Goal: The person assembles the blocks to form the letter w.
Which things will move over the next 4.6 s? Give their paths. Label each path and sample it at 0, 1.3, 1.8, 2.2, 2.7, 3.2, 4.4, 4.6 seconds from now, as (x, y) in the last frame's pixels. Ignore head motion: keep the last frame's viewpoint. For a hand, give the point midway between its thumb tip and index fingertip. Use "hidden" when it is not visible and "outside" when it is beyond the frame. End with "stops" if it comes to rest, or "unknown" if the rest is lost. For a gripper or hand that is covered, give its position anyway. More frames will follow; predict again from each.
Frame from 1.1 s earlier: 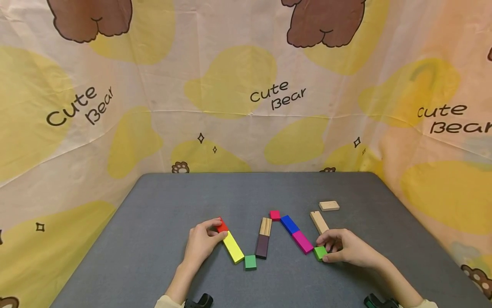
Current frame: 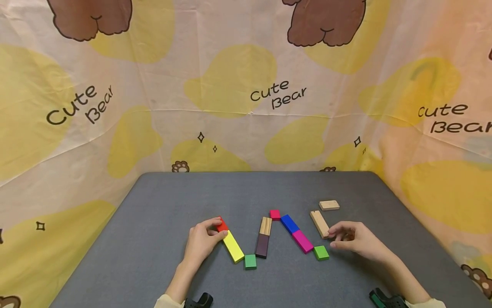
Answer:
long plain wooden block: (320, 223) (320, 223) (321, 224) (321, 224) (324, 218) (328, 223) (328, 233) (328, 233)
right hand: (327, 240) (324, 220) (320, 222) (319, 224) (323, 218) (328, 222) (326, 231) (326, 231)

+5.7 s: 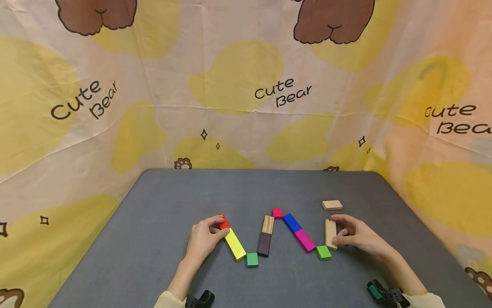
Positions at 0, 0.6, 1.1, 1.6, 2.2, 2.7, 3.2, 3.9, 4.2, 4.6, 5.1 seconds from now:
right hand: (331, 229) (334, 224) (343, 210) (338, 207) (331, 204) (325, 199) (324, 201) (333, 207) (333, 206) (329, 208) (330, 209)

